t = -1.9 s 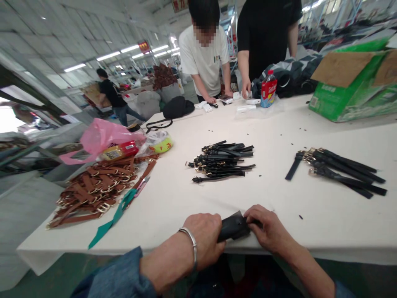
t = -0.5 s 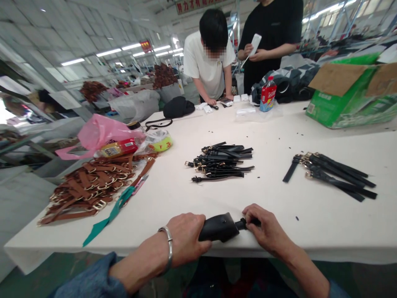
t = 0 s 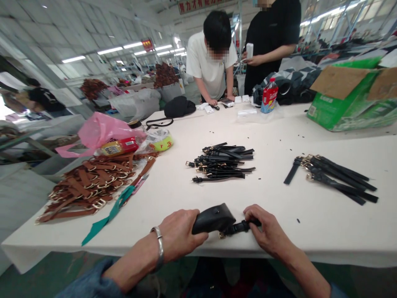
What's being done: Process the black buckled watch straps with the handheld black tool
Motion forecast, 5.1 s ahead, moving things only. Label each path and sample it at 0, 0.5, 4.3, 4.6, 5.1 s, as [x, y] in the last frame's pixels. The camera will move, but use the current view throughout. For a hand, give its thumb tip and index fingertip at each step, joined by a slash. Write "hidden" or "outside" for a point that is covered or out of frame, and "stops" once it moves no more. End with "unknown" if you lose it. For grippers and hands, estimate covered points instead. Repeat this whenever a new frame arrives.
black handheld trimmer tool: [213, 219] [207, 217] hidden [195, 227] [198, 229]
black buckled strap: [293, 171] [293, 171] [236, 218] [236, 225] [238, 224]
right hand: [256, 228]/[248, 224] [247, 230]/[239, 225] [242, 222]/[234, 216] [236, 228]/[228, 225] [227, 231]/[226, 227]

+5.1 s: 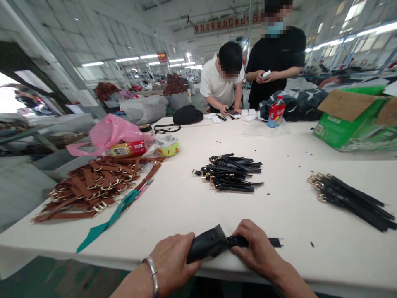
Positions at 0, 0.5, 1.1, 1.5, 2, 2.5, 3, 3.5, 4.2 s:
left hand: [196, 260]/[194, 250] [196, 260]/[193, 252] [199, 260]/[193, 252] [198, 258]/[193, 251] [203, 257]/[196, 249] stops
right hand: [237, 249]/[235, 244] [240, 250]/[234, 241] [241, 250]/[236, 243] [244, 251]/[237, 243] [248, 252]/[240, 246] [242, 247]/[235, 244] [239, 247]/[239, 251] [246, 250]/[243, 252] [242, 247]/[240, 240]

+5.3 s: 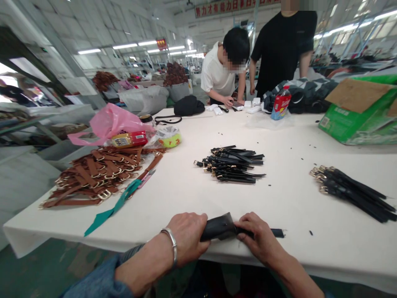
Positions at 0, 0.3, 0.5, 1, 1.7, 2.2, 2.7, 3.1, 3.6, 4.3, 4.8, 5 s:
black handheld trimmer tool: [217, 228] [214, 230] [217, 227] [215, 232] [219, 227] [215, 226] [210, 223] [211, 217] [226, 219] [232, 226] [229, 223] [239, 223]
left hand: [207, 241]/[203, 232] [203, 243]/[200, 234] [206, 240]/[203, 231] [205, 244]/[202, 235] [206, 241]/[203, 233] [203, 237]/[200, 229] [201, 234]/[199, 227] [203, 229]/[199, 222] [216, 232]/[211, 222] [224, 236]/[220, 226] [221, 233]/[217, 224] [227, 231]/[223, 223]
right hand: [240, 234]/[233, 228] [242, 235]/[234, 228] [241, 234]/[234, 228] [242, 234]/[235, 228] [243, 234]/[234, 227] [243, 235]/[236, 227] [244, 236]/[237, 228] [242, 235]/[234, 225] [246, 237]/[238, 213] [257, 234]/[250, 228] stops

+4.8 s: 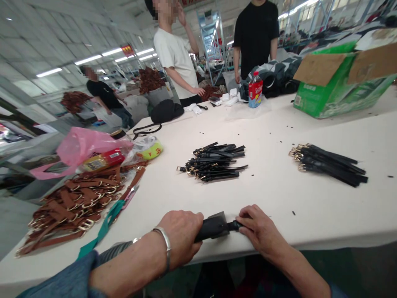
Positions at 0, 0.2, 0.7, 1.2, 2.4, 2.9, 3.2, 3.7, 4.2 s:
black handheld trimmer tool: [211, 227] [221, 225] [216, 224] [215, 223] [201, 226] [191, 231] [195, 244] [214, 234] [217, 234]
left hand: [202, 240]/[199, 231] [208, 237]/[205, 228] [207, 238]/[203, 230] [207, 235]/[202, 227] [192, 242]/[188, 235] [181, 249]/[177, 243] [182, 264]/[180, 254] [204, 252]/[199, 244] [207, 253]/[202, 245]
right hand: [242, 228]/[235, 223] [243, 227]/[236, 223] [243, 228]/[235, 224] [243, 228]/[236, 225] [242, 231]/[235, 224] [241, 233]/[237, 230] [244, 236]/[235, 236] [241, 236]/[240, 236] [243, 237]/[238, 228]

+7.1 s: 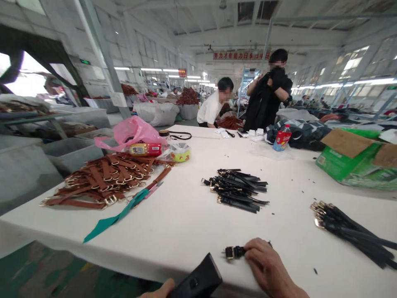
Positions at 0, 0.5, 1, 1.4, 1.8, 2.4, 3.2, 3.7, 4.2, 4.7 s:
black handheld trimmer tool: hidden hidden hidden [217, 252] [229, 245] [232, 241] [234, 247] [233, 247] [234, 246] [238, 244]
black buckled strap: [244, 251] [248, 245] [251, 256] [253, 255] [257, 255] [255, 254] [257, 255] stops
right hand: [250, 255]/[244, 258] [242, 257]/[233, 248] [244, 260]/[229, 248] [251, 259]/[244, 251] [253, 261]/[247, 245] [255, 263]/[249, 240] [259, 262]/[250, 251] [260, 262]/[254, 253] [261, 265]/[254, 253] [263, 264]/[255, 252]

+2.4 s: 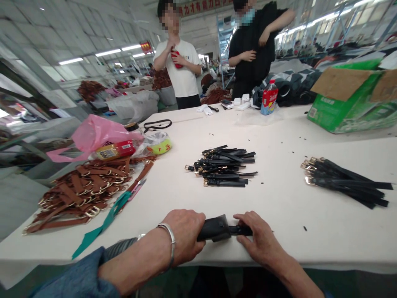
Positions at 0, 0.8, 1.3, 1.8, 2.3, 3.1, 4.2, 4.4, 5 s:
black handheld trimmer tool: [213, 228] [216, 234] [215, 233] [217, 231] [221, 229] [223, 227] [227, 230] [219, 231] [223, 234]
black buckled strap: [243, 230] [245, 231] [245, 231] [246, 231] [247, 230] [250, 231] stops
left hand: [204, 240]/[200, 232] [204, 247]/[204, 238] [202, 246]/[202, 238] [206, 247]/[204, 236] [211, 241]/[208, 232] [212, 238]/[208, 229] [215, 243]/[212, 232] [211, 242]/[209, 233] [211, 246]/[209, 235]
right hand: [244, 238]/[235, 219] [247, 237]/[237, 229] [248, 237]/[240, 231] [249, 239]/[241, 230] [251, 238]/[242, 229] [250, 237]/[242, 231] [252, 237]/[241, 229] [252, 236]/[240, 230] [249, 231]/[240, 231]

